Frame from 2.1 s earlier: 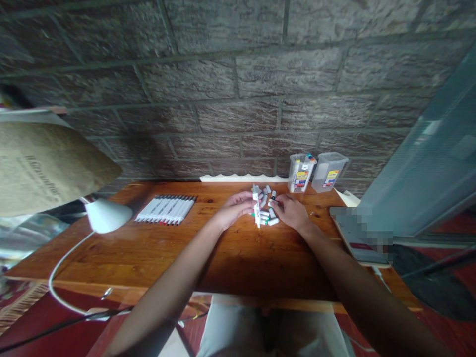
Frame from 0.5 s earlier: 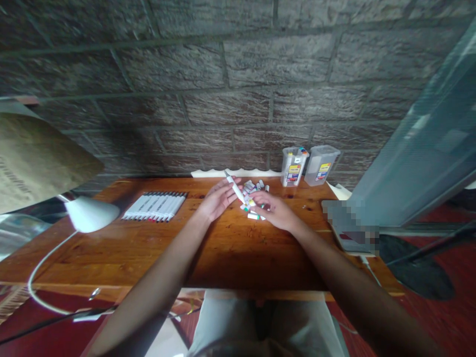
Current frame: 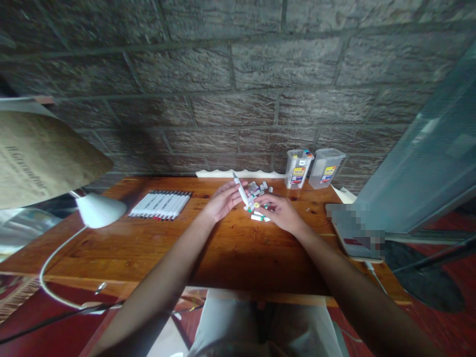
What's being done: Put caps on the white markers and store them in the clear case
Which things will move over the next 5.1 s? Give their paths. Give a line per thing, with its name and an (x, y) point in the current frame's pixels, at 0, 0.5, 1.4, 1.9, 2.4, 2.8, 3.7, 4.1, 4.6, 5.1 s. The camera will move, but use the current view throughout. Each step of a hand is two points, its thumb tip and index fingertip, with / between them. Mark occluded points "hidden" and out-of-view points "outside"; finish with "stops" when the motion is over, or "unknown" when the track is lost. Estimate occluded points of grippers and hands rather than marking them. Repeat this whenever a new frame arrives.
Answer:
white marker with yellow tips: (242, 191) (244, 192) (246, 195) (249, 209) (250, 209) (245, 203) (250, 206) (253, 205) (243, 193) (222, 192)
white cap with yellow end: (257, 205) (255, 206) (258, 200) (265, 189) (264, 193) (269, 184) (262, 190) (261, 187) (242, 172) (213, 177)
left hand: (241, 186)/(242, 182) (243, 188)/(244, 183) (246, 191)/(247, 185) (256, 209)/(259, 202) (255, 207)/(259, 201) (252, 200)/(254, 196) (256, 207)/(259, 203) (255, 204)/(261, 202) (242, 193)/(248, 179) (204, 169)/(220, 190)
right hand: (257, 209)/(253, 203) (255, 210)/(252, 206) (258, 205)/(256, 199) (263, 197)/(264, 189) (262, 198)/(263, 191) (267, 191)/(270, 180) (266, 193)/(262, 184) (267, 195)/(261, 180) (268, 193)/(267, 178) (266, 193)/(264, 188)

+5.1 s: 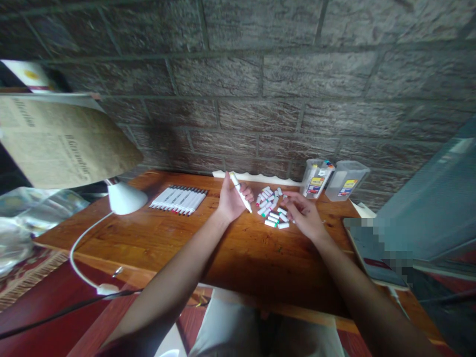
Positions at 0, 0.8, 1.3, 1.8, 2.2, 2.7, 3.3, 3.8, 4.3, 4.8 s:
white marker with yellow tips: (241, 193) (236, 197) (229, 193) (239, 193) (234, 188) (240, 185) (247, 183) (252, 186) (255, 186) (263, 193)
white cap with yellow end: (234, 178) (227, 184) (217, 183) (232, 178) (223, 178) (229, 177) (233, 178) (237, 182) (237, 180) (245, 191)
white cap with yellow end: hidden hidden hidden hidden hidden (268, 180) (283, 194) (279, 192) (273, 192) (282, 194)
left hand: (226, 170)/(239, 192) (221, 172)/(229, 195) (209, 174)/(223, 191) (236, 175)/(242, 179) (230, 181)/(233, 179) (237, 176)/(237, 178) (246, 181)/(244, 179) (248, 185)/(247, 179) (251, 187)/(249, 177) (262, 199)/(261, 191)
right hand: (285, 200)/(282, 194) (282, 201)/(279, 201) (279, 205)/(275, 205) (281, 204)/(277, 202) (268, 189)/(261, 187) (268, 186)/(265, 182) (286, 190)/(286, 191) (285, 193)/(284, 190) (277, 196)/(277, 192) (286, 191)/(282, 203)

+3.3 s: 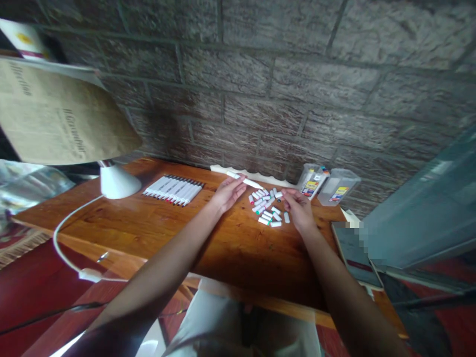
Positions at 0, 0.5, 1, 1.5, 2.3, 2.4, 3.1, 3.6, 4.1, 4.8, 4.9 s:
white marker with yellow tips: (245, 180) (249, 184) (252, 184) (260, 192) (271, 205) (272, 206) (275, 217) (273, 220) (269, 203) stops
white cap with yellow end: (232, 175) (235, 178) (236, 176) (243, 188) (258, 206) (258, 207) (260, 215) (258, 217) (255, 204) stops
white cap with yellow end: (279, 194) (276, 192) (270, 192) (277, 195) (283, 204) (285, 205) (290, 219) (287, 221) (283, 202) (276, 200) (276, 199)
left hand: (244, 179)/(242, 177) (246, 183)/(245, 177) (248, 185)/(247, 175) (258, 198)/(258, 190) (269, 210)/(271, 205) (270, 211)/(272, 206) (274, 222)/(276, 217) (271, 223)/(272, 218) (268, 209)/(268, 204) stops
right hand: (282, 191)/(281, 193) (281, 194)/(280, 191) (273, 196)/(273, 192) (282, 192)/(277, 203) (288, 187)/(271, 201) (291, 186)/(273, 202) (298, 185)/(286, 198) (285, 193)/(287, 204) (294, 184)/(285, 198) (280, 199)/(279, 195) (280, 198)/(280, 194)

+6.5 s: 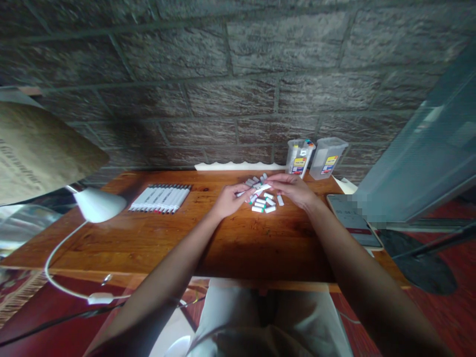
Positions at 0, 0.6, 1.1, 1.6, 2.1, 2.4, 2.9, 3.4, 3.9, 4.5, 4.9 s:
white marker with yellow tips: (255, 191) (263, 193) (260, 184) (245, 180) (247, 189) (248, 193) (255, 199) (261, 202) (260, 208) (266, 207) (278, 189)
white cap with yellow end: (241, 194) (247, 198) (245, 193) (257, 187) (254, 196) (252, 201) (248, 210) (259, 217) (256, 220) (258, 220) (263, 199)
white cap with yellow end: (267, 186) (278, 187) (273, 175) (233, 173) (246, 175) (248, 179) (259, 189) (264, 183) (275, 182) (286, 181) (294, 180)
left hand: (255, 193)/(255, 197) (262, 200)/(262, 196) (258, 192)/(259, 188) (248, 182)/(237, 174) (250, 190)/(246, 183) (251, 193)/(247, 186) (258, 204)/(256, 196) (255, 208)/(255, 200) (247, 185)/(243, 192) (243, 183)/(243, 191) (258, 197)/(261, 203)
right hand: (269, 185)/(266, 181) (277, 166)/(267, 180) (267, 183)/(265, 182) (261, 194)/(260, 192) (244, 209)/(246, 204) (247, 208)/(248, 201) (260, 178)/(260, 181) (258, 183)/(255, 186) (253, 180)/(266, 200) (270, 173)/(279, 191) (303, 157)/(299, 178)

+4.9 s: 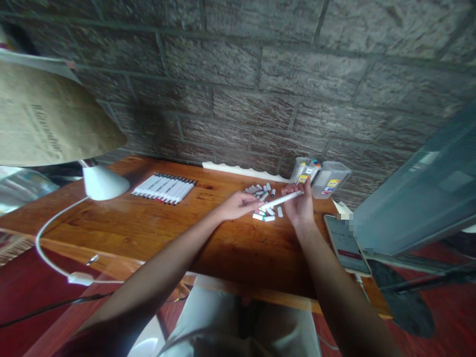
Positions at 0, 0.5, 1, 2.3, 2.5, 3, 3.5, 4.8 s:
white marker with yellow tips: (282, 199) (270, 185) (266, 182) (269, 175) (268, 177) (263, 181) stops
white cap with yellow end: (266, 206) (256, 183) (251, 172) (256, 167) (255, 170) (248, 180) stops
white cap with yellow end: (298, 193) (285, 186) (280, 191) (282, 183) (282, 185) (278, 183) (280, 184) (282, 182)
left hand: (262, 204)/(262, 210) (252, 186)/(251, 183) (238, 173)/(237, 186) (238, 176)/(237, 183) (240, 177)/(239, 172) (247, 179)/(245, 180) (246, 181)/(243, 174) (245, 186)/(243, 178)
right hand: (310, 174)/(303, 193) (292, 178)/(286, 188) (280, 183)/(277, 190) (284, 183)/(287, 183) (284, 183)/(286, 183) (280, 186)/(282, 178) (285, 184)/(287, 180) (288, 183)/(290, 177)

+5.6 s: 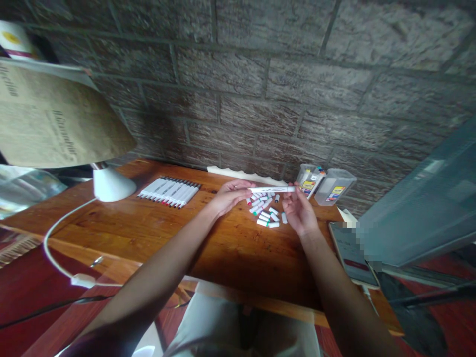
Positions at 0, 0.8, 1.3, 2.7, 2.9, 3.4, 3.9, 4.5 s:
white marker with yellow tips: (273, 189) (322, 162) (311, 180) hidden hidden hidden hidden hidden
white cap with yellow end: (290, 188) (335, 148) (318, 169) hidden hidden hidden hidden hidden
white marker with dark tips: (190, 195) (190, 195) (190, 195) (195, 196) (203, 196) (227, 201) (259, 197) (260, 198)
left hand: (251, 193)/(250, 185) (241, 179)/(244, 186) (239, 177)/(243, 184) (229, 194)/(223, 192) (232, 194)/(228, 191) (239, 200)/(235, 200) (261, 199)/(261, 196) (261, 198)/(261, 196)
right hand: (294, 188)/(296, 184) (331, 146)/(337, 143) (312, 167)/(312, 168) (283, 199)/(281, 198) (283, 197)/(281, 197) (285, 197)/(281, 198) (280, 197)/(281, 192) (286, 191)/(280, 195)

